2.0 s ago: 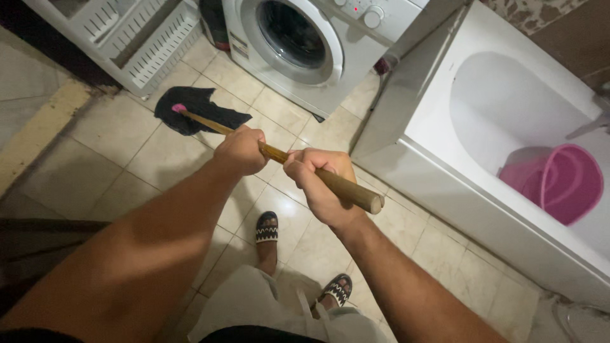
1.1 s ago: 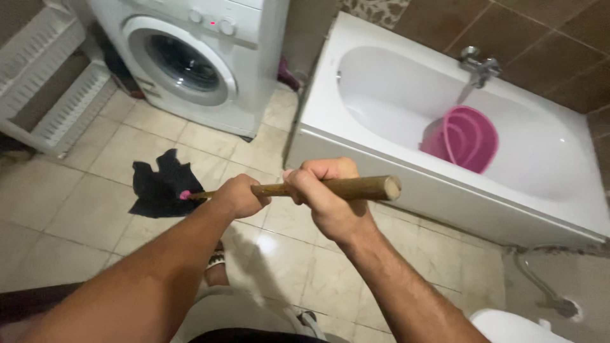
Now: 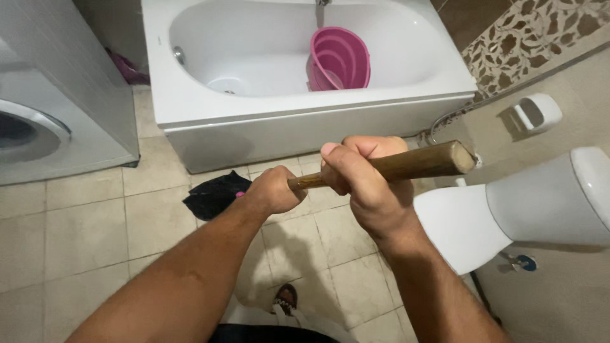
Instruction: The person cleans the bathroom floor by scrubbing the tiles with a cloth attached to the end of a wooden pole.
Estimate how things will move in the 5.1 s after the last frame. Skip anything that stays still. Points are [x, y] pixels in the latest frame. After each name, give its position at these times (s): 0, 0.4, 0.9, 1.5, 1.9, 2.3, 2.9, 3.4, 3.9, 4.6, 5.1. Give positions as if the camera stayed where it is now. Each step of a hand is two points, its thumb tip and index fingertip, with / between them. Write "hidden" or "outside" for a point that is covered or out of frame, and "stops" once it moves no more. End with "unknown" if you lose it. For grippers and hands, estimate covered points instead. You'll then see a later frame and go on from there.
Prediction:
wooden pole mop with black cloth: [307, 181] [246, 174] [259, 183] [381, 180] [472, 183] [481, 197] [343, 196] [261, 215] [294, 217] [549, 184] [534, 177]
left hand: [301, 194]/[292, 202] [249, 187]/[240, 197] [256, 191]/[249, 197] [358, 186]/[349, 191] [452, 197]/[437, 194] [453, 205]/[443, 204] [324, 203]/[319, 196] [245, 226]/[241, 221] [278, 224]/[269, 220] [523, 184]/[510, 187] [508, 194]/[502, 185]
right hand: [331, 146]/[350, 188] [256, 136]/[274, 176] [280, 159]/[292, 187] [442, 162]/[439, 191] [548, 180]/[555, 217] [555, 185]/[555, 218] [387, 189]/[389, 219] [294, 196]/[304, 225] [337, 196]/[343, 228] [564, 161]/[564, 211] [570, 149]/[569, 190]

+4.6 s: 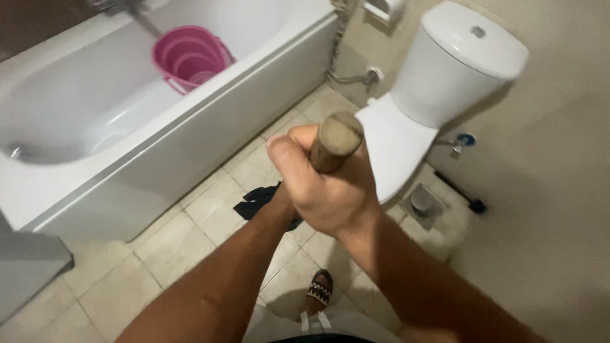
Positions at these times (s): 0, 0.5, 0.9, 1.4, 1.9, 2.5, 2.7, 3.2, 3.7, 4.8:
wooden pole mop with black cloth: [326, 152] [345, 139] [354, 170] [352, 170] [375, 157] [308, 177] [311, 205] [345, 274] [420, 329] [364, 285]
left hand: [334, 151]/[328, 158] [358, 156]/[353, 148] [337, 155]/[335, 142] [337, 157]/[336, 141] [357, 155]/[349, 146] [316, 195]/[316, 186] [317, 221]/[314, 216] [338, 258]/[335, 254] [396, 305]/[392, 298] [351, 265]/[345, 255]
right hand: [277, 141]/[303, 189] [313, 116]/[331, 155] [334, 126]/[345, 160] [338, 144]/[356, 162] [354, 124]/[361, 150] [323, 147]/[308, 173] [325, 187]/[310, 218] [372, 308]/[354, 340] outside [409, 329]/outside

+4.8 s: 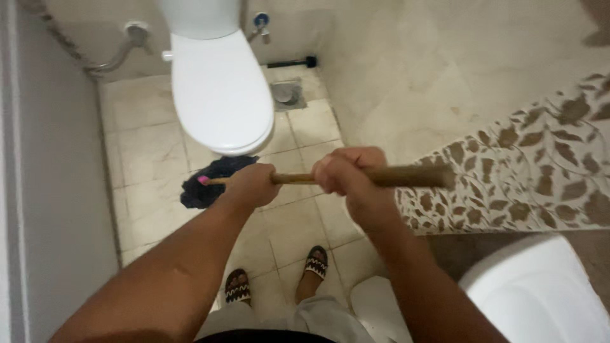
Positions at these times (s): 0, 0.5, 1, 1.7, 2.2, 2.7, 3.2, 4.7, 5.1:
wooden pole mop with black cloth: [293, 178] [198, 217] [200, 221] [240, 219] [216, 230] [220, 213] [276, 201] [338, 195] [375, 178]
left hand: [280, 181]/[271, 182] [215, 222]/[198, 195] [224, 230]/[203, 198] [266, 207]/[258, 200] [232, 230]/[227, 193] [232, 227]/[233, 192] [272, 202]/[257, 180] [338, 199]/[330, 191] [370, 187]/[360, 186]
right hand: [326, 159]/[336, 186] [195, 238]/[201, 250] [191, 233]/[199, 249] [238, 290]/[261, 303] [186, 312]/[191, 310] [199, 259]/[223, 266] [308, 202]/[306, 236] [355, 205]/[357, 214] [411, 170]/[417, 196]

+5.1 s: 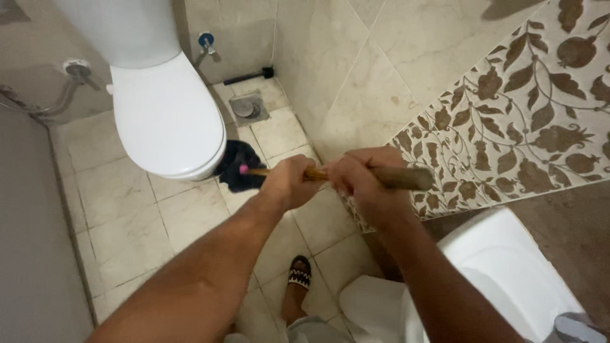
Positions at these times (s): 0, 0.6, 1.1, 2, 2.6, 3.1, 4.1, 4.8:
wooden pole mop with black cloth: [315, 173] [222, 186] [80, 213] [18, 327] outside outside outside outside
left hand: [320, 181]/[311, 182] [237, 188]/[230, 203] [116, 209]/[127, 224] [70, 301]/[85, 302] outside outside outside outside
right hand: [339, 161]/[346, 189] [232, 137]/[249, 175] [22, 154]/[54, 188] outside outside outside outside outside

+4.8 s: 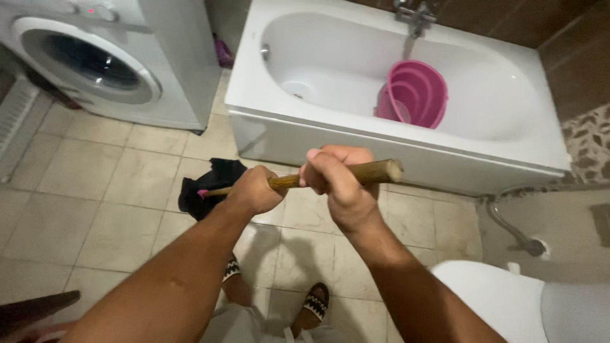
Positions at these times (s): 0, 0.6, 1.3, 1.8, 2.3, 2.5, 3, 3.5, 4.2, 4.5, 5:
wooden pole mop with black cloth: [285, 182] [104, 215] [201, 207] [311, 193] [238, 184] [186, 183] [92, 205] [151, 205] [314, 190] [272, 193] [136, 198]
left hand: [287, 185]/[276, 196] [129, 216]/[125, 225] [217, 206]/[210, 220] [313, 192]/[299, 207] [243, 185]/[239, 191] [200, 189]/[195, 190] [117, 211]/[112, 213] [173, 209]/[166, 216] [312, 194]/[300, 205] [274, 196]/[265, 204] [159, 202]/[155, 207]
right hand: [317, 153]/[320, 187] [89, 194]/[108, 218] [194, 193]/[219, 223] [346, 173]/[343, 209] [249, 170]/[247, 198] [178, 176]/[195, 206] [63, 206]/[99, 219] [135, 194]/[155, 218] [353, 163]/[365, 208] [300, 173]/[307, 213] [118, 184]/[128, 213]

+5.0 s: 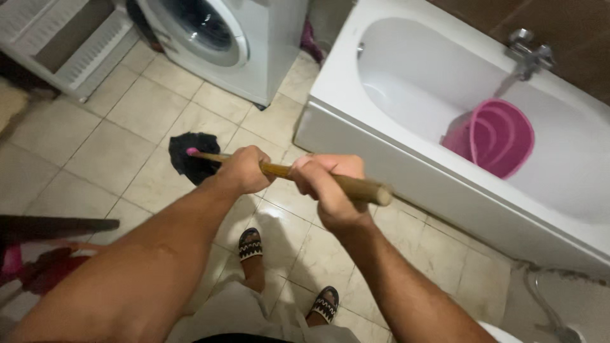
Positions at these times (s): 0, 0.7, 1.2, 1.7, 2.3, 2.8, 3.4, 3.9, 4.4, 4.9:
wooden pole mop with black cloth: [276, 170] [267, 197] [452, 230] [531, 241] [331, 195] [231, 218] [385, 197] [551, 250] [424, 237] [269, 207]
left hand: [274, 173]/[266, 176] [263, 197]/[255, 204] [413, 221]/[401, 228] [485, 229]/[466, 235] [317, 200]/[309, 201] [231, 225]/[226, 230] [361, 193]/[350, 204] [498, 237]/[482, 240] [391, 231]/[382, 227] [260, 212]/[256, 207]
right hand: [306, 164]/[304, 193] [295, 194]/[302, 219] [569, 241]/[555, 276] outside [390, 165]/[395, 203] [251, 195]/[261, 225] [470, 182]/[463, 223] outside [512, 247]/[504, 279] [292, 213]/[297, 237]

